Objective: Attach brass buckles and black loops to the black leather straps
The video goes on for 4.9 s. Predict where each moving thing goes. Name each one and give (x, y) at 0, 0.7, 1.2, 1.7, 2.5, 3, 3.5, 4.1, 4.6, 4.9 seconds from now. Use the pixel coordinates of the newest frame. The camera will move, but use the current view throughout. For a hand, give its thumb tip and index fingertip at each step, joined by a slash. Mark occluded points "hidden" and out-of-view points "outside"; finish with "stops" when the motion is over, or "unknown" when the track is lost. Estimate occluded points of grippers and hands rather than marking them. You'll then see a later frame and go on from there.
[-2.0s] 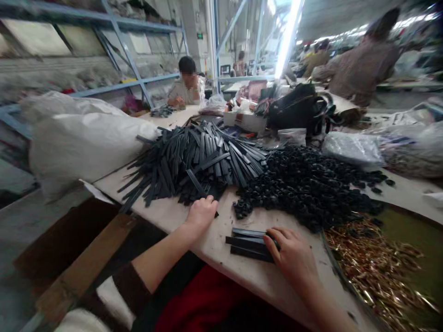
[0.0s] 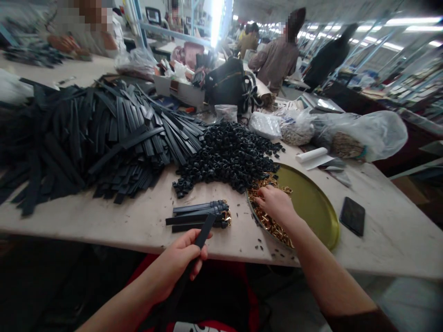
black leather strap: (193, 258) (203, 237) (195, 258) (201, 263) (207, 243) (206, 253) (187, 272) (189, 268) (197, 250) (199, 258)
brass buckle: hidden hidden hidden hidden hidden (272, 207) (214, 272) (212, 258) (214, 250) (217, 243)
small black loop: hidden (230, 216) (218, 237) (221, 240) (217, 235) (216, 243) hidden hidden hidden hidden
left hand: (202, 252)/(209, 239) (213, 230)/(214, 243) (206, 259)/(209, 267) (210, 262)/(216, 265) (216, 240)/(218, 248) (216, 248)/(217, 258) (212, 268)/(208, 272) (208, 268)/(209, 261) (211, 249)/(214, 248) (204, 255)/(208, 263)
right hand: (258, 196)/(261, 197) (234, 214)/(232, 211) (220, 242)/(222, 245) (229, 243)/(232, 242) (245, 223)/(245, 219) (269, 208)/(270, 214) (219, 276)/(216, 275) (214, 262)/(216, 265) (214, 253)/(216, 239) (219, 244)/(219, 234)

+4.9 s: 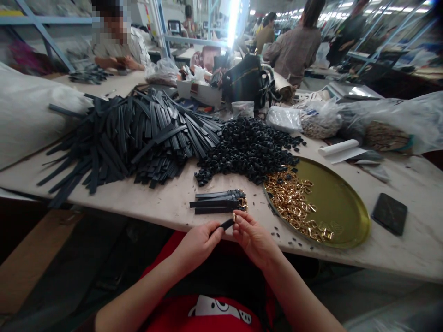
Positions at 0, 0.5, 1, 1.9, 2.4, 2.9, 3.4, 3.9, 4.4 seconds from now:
black leather strap: (219, 230) (221, 245) (218, 252) (225, 250) (228, 255) (229, 253) (218, 250) (209, 264) (212, 246)
brass buckle: (235, 219) (227, 241) (222, 247) (225, 249) (227, 257) (222, 255) (220, 251) (258, 244) (220, 275)
left hand: (223, 227)/(226, 235) (230, 245)/(225, 256) (228, 252)/(224, 264) (231, 250)/(227, 258) (232, 259)/(227, 267) (227, 257)/(222, 266) (221, 253)/(219, 261) (199, 271)/(199, 276) (177, 233)/(177, 230)
right hand: (236, 218)/(236, 213) (233, 241)/(231, 245) (232, 248)/(232, 256) (239, 234)/(239, 242) (244, 238)/(245, 246) (240, 239)/(235, 229) (216, 260)/(212, 246) (257, 240)/(255, 239) (220, 269)/(222, 279)

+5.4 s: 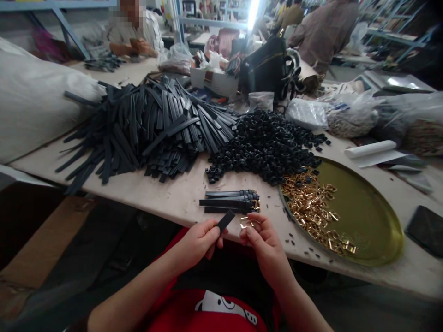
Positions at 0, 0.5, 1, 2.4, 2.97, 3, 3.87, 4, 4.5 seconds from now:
black leather strap: (217, 229) (221, 223) (223, 229) (233, 238) (233, 238) (233, 239) (227, 231) (230, 228) (231, 222)
brass buckle: (246, 223) (239, 229) (236, 232) (232, 236) (232, 235) (232, 236) hidden hidden hidden
left hand: (224, 228)/(225, 239) (236, 226)/(237, 230) (237, 227)/(236, 238) (238, 242)/(234, 249) (239, 242)/(232, 247) (239, 243)/(232, 248) (238, 231)/(232, 239) (238, 228)/(232, 238) (238, 221)/(233, 231)
right hand: (248, 227)/(247, 219) (235, 232)/(233, 218) (235, 232)/(235, 228) (239, 237)/(239, 241) (239, 240)/(239, 243) (239, 240)/(240, 244) (302, 202)/(298, 200) (296, 203)/(293, 200) (287, 194)/(288, 194)

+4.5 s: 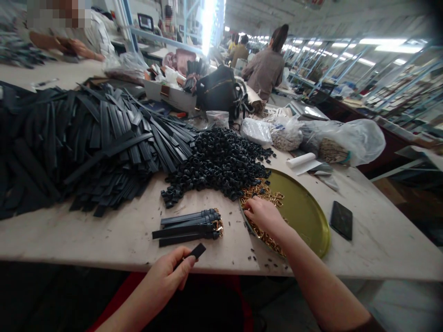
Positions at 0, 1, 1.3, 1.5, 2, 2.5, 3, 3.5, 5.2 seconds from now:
black leather strap: (190, 258) (189, 287) (187, 284) (185, 278) (186, 274) (180, 315) outside outside hidden
small black loop: hidden (209, 267) (199, 274) (197, 269) (196, 278) (192, 306) outside (191, 331) hidden
left hand: (196, 257)/(194, 268) (202, 279)/(204, 287) (195, 287)/(202, 285) (187, 280)/(197, 261) (193, 272)/(187, 266) (191, 326)/(193, 309) outside outside/(195, 319) unknown
right hand: (247, 211)/(247, 210) (213, 274)/(214, 258) (203, 276)/(201, 265) (200, 269)/(199, 259) (196, 277)/(190, 277) (197, 292)/(203, 276) (195, 326)/(195, 325) (197, 325)/outside unknown

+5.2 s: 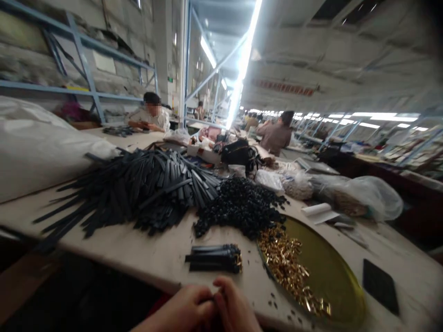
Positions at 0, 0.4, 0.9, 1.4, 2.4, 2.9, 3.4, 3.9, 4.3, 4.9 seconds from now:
black leather strap: hidden (226, 251) (208, 252) (213, 249) stops
black leather strap: hidden hidden hidden (166, 185) (200, 270) (211, 264) (215, 288) (216, 259) (220, 260) (215, 275)
small black loop: hidden hidden hidden hidden hidden (228, 245) (220, 287) hidden hidden hidden

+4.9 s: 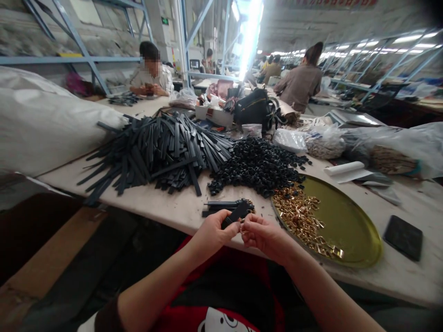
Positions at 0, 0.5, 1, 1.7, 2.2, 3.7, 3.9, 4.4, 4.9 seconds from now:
black leather strap: (227, 219) (227, 224) (226, 218) (226, 239) (230, 242) (233, 253) (232, 247) (230, 221) (229, 211)
brass buckle: (242, 223) (238, 228) (238, 217) (241, 229) (229, 241) (230, 253) (229, 247) (229, 219) hidden
left hand: (240, 224)/(239, 224) (235, 228)/(235, 233) (237, 220)/(236, 224) (229, 241)/(234, 247) (231, 245)/(229, 254) (237, 257)/(230, 263) (238, 254)/(227, 257) (235, 223)/(228, 228) (236, 212)/(235, 218)
right hand: (244, 224)/(247, 227) (236, 230)/(237, 231) (239, 222)/(239, 231) (243, 228)/(240, 223) (236, 239)/(234, 246) (236, 253)/(238, 253) (234, 247)/(239, 249) (236, 223)/(233, 225) (263, 181)/(263, 184)

